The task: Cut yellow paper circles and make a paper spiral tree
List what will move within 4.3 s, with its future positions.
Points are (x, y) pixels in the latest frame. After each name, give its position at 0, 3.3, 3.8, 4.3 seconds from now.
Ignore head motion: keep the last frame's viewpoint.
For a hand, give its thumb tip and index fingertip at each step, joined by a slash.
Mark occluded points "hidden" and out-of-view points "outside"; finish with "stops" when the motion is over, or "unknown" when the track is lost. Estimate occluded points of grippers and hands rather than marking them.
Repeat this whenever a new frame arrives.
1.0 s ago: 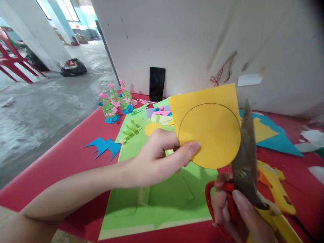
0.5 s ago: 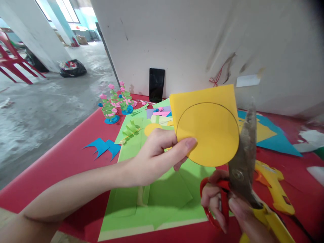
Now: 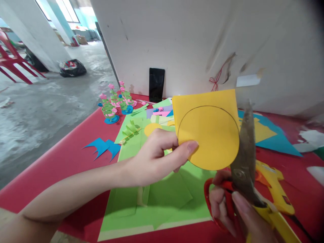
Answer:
yellow paper with drawn circle: (207, 130) (202, 131) (202, 133) (203, 136)
left hand: (196, 144)/(177, 169) (205, 151)/(193, 176) (204, 155)/(184, 182) (206, 157)/(191, 179)

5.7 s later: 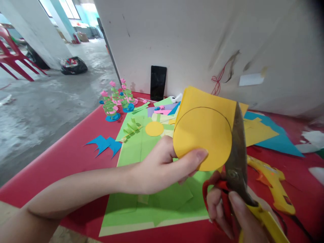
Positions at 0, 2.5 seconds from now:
yellow paper with drawn circle: (205, 131) (200, 123)
left hand: (208, 152)/(187, 177) (200, 138)/(182, 165)
right hand: (222, 188)/(213, 189) (229, 190)/(209, 207)

